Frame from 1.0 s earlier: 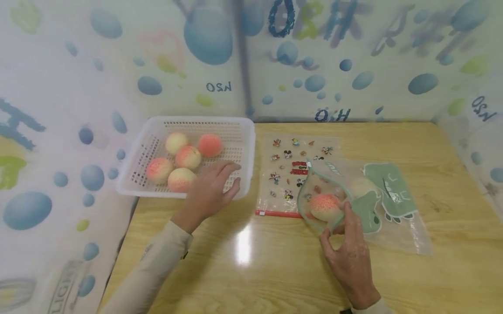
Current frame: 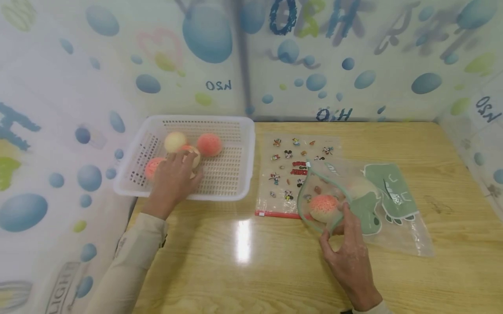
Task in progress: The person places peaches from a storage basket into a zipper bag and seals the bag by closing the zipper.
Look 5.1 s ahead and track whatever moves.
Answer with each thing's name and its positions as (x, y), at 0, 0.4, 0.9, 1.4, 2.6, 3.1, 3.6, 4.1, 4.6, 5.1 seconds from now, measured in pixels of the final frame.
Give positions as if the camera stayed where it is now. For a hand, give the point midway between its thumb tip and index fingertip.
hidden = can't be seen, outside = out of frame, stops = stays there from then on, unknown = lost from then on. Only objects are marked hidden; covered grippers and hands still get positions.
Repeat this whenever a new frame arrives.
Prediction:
yellow and pink peach: (184, 180) (186, 179) (185, 179) (190, 179) (205, 174) (219, 173) (231, 173) (241, 173) (254, 175) (278, 180)
left hand: (193, 163) (182, 174) (180, 177) (185, 178) (204, 173) (216, 173) (227, 174) (236, 174) (251, 177) (273, 184)

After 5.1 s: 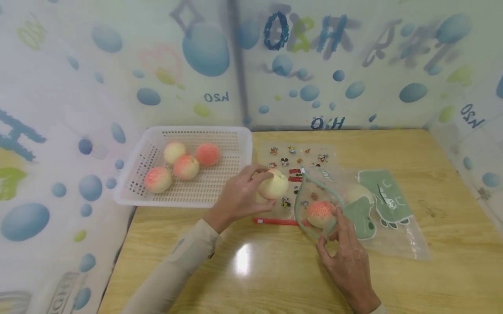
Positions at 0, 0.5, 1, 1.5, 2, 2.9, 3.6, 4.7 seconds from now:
yellow and pink peach: (273, 185) (288, 193) (310, 199) (335, 190) (340, 184) stops
left hand: (269, 189) (282, 199) (304, 203) (318, 205) (302, 216) (289, 220) (268, 209) (238, 183)

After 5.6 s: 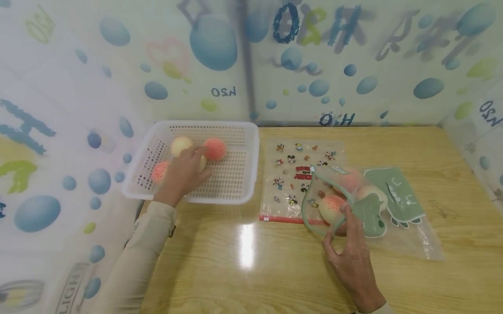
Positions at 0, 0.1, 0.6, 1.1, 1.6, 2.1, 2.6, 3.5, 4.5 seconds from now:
yellow and pink peach: (196, 161) (196, 161) (196, 162) (196, 162) (205, 169) (224, 169) (246, 172) (300, 194) (332, 209)
left hand: (204, 159) (202, 159) (197, 161) (194, 161) (202, 167) (221, 171) (241, 177) (292, 199) (329, 214)

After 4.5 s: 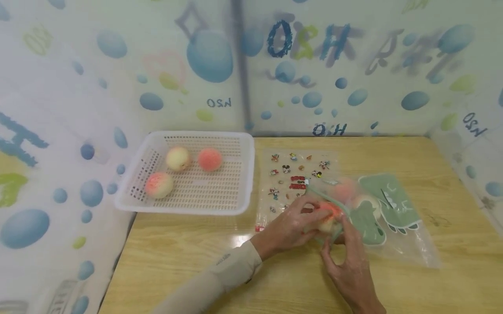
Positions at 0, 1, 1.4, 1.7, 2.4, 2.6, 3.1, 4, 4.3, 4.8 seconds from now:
yellow and pink peach: (328, 217) (343, 218) (344, 218) (339, 221) (335, 224) stops
left hand: (324, 223) (332, 239) (334, 227) (317, 224) (305, 211) (298, 207) (276, 197) (233, 173) (220, 163) (202, 157)
right hand: (333, 231) (343, 234) (345, 233) (345, 232) (341, 233) (339, 232) stops

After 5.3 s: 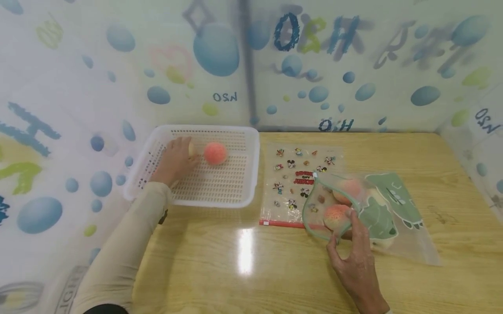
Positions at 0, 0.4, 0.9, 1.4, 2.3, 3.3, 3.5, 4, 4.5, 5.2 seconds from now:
pale yellow peach with pink blush: (186, 151) (187, 152) (190, 158) (194, 162) (208, 166) (228, 169) (232, 171) (250, 175) (287, 186) (321, 204)
left hand: (190, 147) (186, 150) (188, 157) (191, 163) (204, 166) (225, 170) (229, 173) (245, 176) (282, 190) (316, 206)

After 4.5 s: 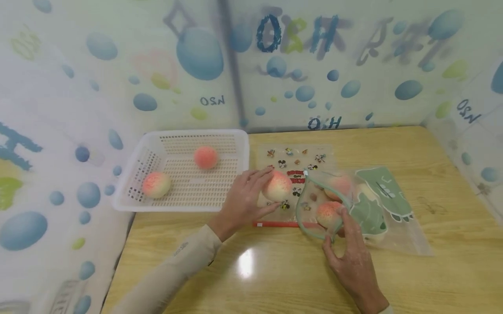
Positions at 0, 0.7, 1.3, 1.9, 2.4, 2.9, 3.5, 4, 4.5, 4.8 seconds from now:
clear zipper bag with green cartoon print: (362, 208) (363, 207) (363, 208) (364, 209) (363, 209) (368, 207) (382, 198) (399, 194) (383, 201) (376, 207)
yellow and pink peach: (329, 215) (329, 215) (329, 215) (329, 215) (329, 215) (346, 221) (366, 212) (387, 206) (381, 213) (377, 213)
pale yellow peach with pink blush: (277, 186) (311, 202) (316, 192) (317, 192) (317, 192) (329, 195) (357, 183) (367, 182) (355, 195) (349, 202)
left hand: (272, 190) (307, 205) (306, 195) (302, 180) (298, 176) (301, 166) (331, 148) (330, 139) (320, 161) (316, 185)
right hand: (332, 223) (332, 224) (332, 225) (334, 224) (339, 223) (366, 226) (426, 208) unknown

